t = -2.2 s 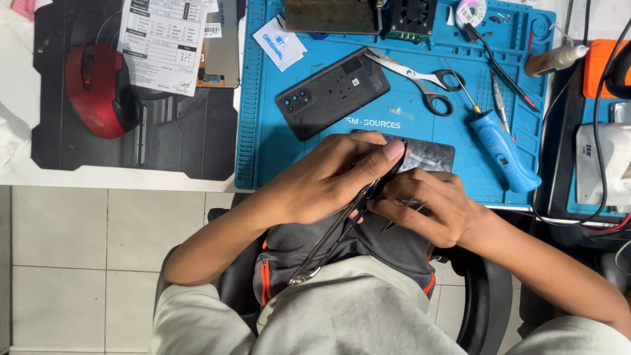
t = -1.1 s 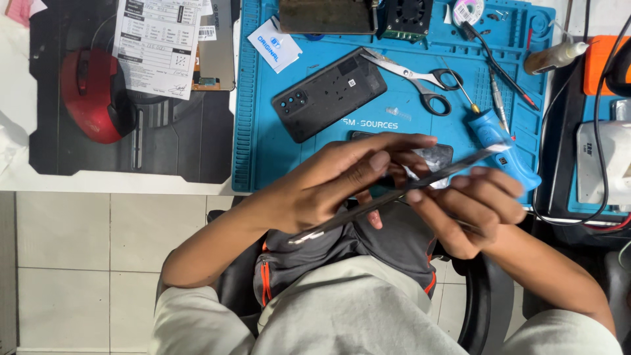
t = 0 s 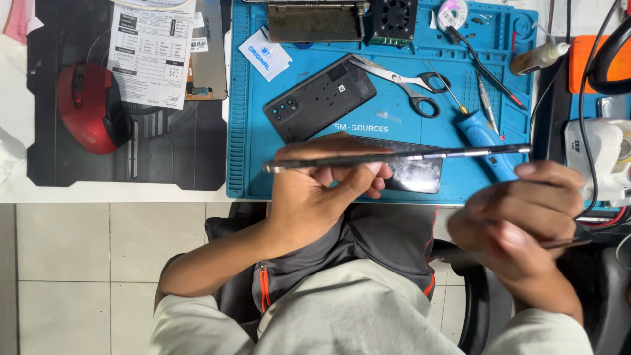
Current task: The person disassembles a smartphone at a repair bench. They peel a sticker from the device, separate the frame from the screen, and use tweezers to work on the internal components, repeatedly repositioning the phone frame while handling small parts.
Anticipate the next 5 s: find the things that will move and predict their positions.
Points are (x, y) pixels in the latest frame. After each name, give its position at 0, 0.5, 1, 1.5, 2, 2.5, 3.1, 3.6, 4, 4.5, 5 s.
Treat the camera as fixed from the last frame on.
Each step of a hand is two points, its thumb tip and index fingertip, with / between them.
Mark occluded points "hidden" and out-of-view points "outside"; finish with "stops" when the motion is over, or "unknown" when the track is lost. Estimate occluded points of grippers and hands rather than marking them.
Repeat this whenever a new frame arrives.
black smartphone frame: (397, 158) (399, 163) (402, 160) (403, 166) (406, 164) (401, 192) (388, 176) (390, 177) (388, 161) (400, 162) (404, 160)
metal tweezers: (557, 243) (547, 247) (512, 242) (503, 240) (500, 238) (495, 250) (492, 248) (494, 242) (503, 226) (497, 231) (492, 230)
left hand: (375, 167)/(386, 149) (375, 174)/(385, 167) (378, 179)/(389, 165) (380, 180)/(392, 167) (379, 178)/(393, 171) (381, 185)/(389, 160) (379, 186)/(384, 162) (378, 186)/(382, 166) (381, 173)/(386, 170) (381, 173)/(396, 157) (382, 176)/(398, 156)
right hand: (465, 227)/(486, 223) (469, 232)/(487, 209) (422, 187)/(466, 199) (422, 183)/(459, 194) (419, 184)/(458, 193) (422, 188)/(451, 195) (415, 188)/(442, 197) (412, 186)/(444, 191) (412, 181)/(443, 177) (408, 183)/(440, 185) (406, 180)/(434, 181)

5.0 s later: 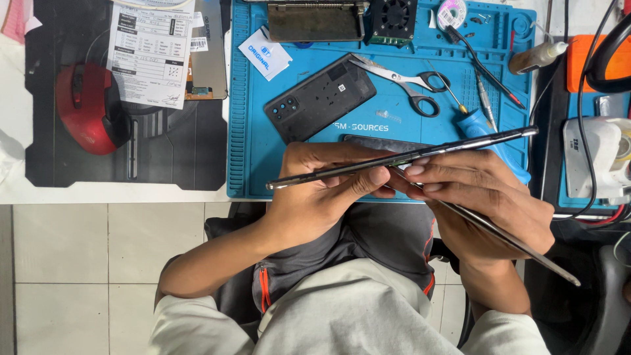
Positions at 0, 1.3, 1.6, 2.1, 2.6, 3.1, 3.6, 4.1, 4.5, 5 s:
metal tweezers: (490, 227) (489, 224) (477, 239) (487, 232) (488, 227) (492, 218) (497, 220) (496, 218) (493, 222) (503, 218)
left hand: (380, 175)/(396, 154) (379, 173)/(395, 156) (384, 178)/(398, 153) (378, 180)/(391, 158) (379, 180)/(394, 157) (376, 168)/(395, 155) (374, 170)/(392, 160) stops

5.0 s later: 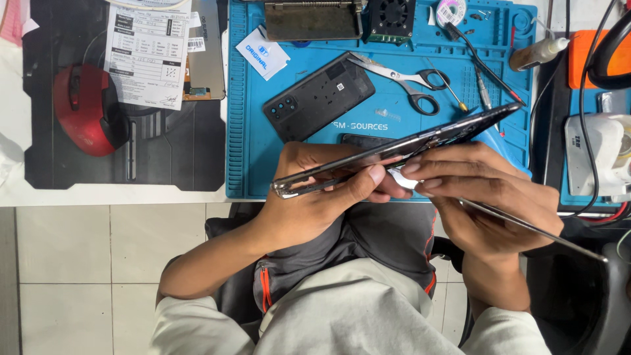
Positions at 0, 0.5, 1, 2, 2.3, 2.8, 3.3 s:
black smartphone frame: (396, 151) (395, 153) (396, 164) (388, 148) (368, 130) (417, 122) (411, 155)
metal tweezers: (505, 218) (501, 219) (495, 236) (559, 255) (523, 187) (538, 216) (494, 254)
left hand: (379, 174)/(394, 163) (378, 175)/(394, 164) (376, 176)/(395, 161) (375, 171)/(393, 161) (377, 175)/(393, 167) (379, 198)/(380, 172) (389, 201)/(395, 175)
right hand: (414, 173)/(434, 173) (410, 178)/(431, 173) (407, 185)/(431, 189) (584, 194)/(594, 168) (477, 131)/(496, 93) (518, 148)/(568, 123) (476, 220)/(561, 233)

